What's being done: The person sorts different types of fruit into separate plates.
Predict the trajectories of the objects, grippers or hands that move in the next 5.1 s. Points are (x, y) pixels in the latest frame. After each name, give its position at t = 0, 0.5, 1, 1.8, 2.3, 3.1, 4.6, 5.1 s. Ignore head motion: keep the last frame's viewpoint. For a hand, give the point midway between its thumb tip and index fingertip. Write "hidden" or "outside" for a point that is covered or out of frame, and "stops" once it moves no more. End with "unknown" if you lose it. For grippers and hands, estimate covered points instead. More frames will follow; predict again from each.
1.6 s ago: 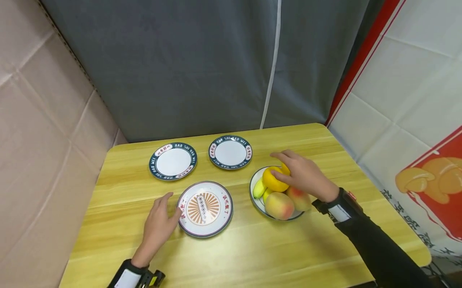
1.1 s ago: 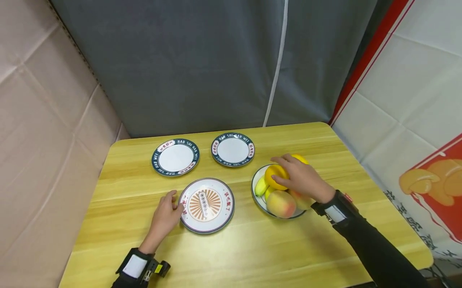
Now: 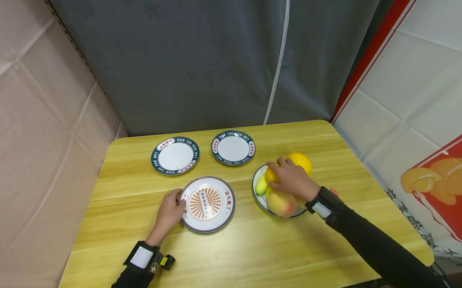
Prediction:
round orange: (278, 175) (277, 175) (277, 175) (276, 174) (274, 173) (272, 172) (267, 156) (255, 142)
right hand: (270, 175) (269, 177) (270, 177) (269, 176) (266, 175) (264, 175) (259, 158) (248, 144)

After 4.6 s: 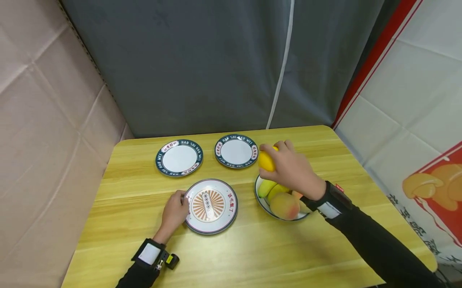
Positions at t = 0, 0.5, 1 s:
round orange: (271, 158) (259, 144) (232, 146)
right hand: (263, 161) (253, 146) (225, 148)

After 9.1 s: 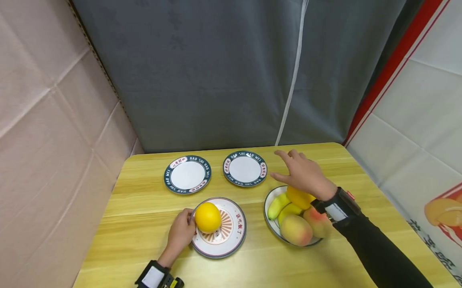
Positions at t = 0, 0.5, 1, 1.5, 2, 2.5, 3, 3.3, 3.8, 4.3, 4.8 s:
right hand: (276, 165) (287, 170) (291, 176) (292, 183) (290, 187) (289, 189) (288, 192) (289, 194) stops

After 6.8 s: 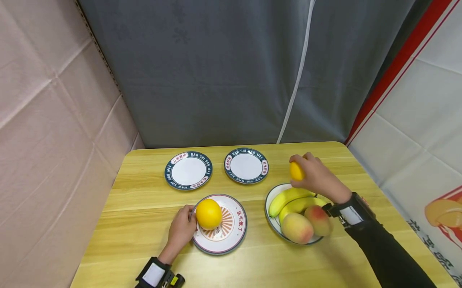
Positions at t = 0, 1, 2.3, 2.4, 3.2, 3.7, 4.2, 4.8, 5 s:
round orange: (302, 170) (291, 158) (267, 169) (265, 171) (250, 192) (246, 199) (243, 206) (241, 209) (240, 209)
right hand: (293, 174) (284, 162) (260, 172) (257, 174) (240, 197) (237, 205) (234, 211) (232, 215) (231, 216)

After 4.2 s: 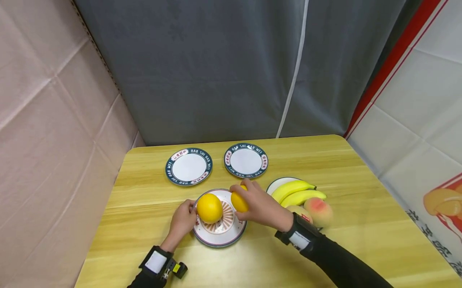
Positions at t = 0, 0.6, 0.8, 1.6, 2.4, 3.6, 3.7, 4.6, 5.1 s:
round orange: (243, 200) (241, 203) (240, 204) (237, 208) (234, 212) stops
right hand: (234, 205) (232, 209) (231, 210) (229, 214) (226, 218) stops

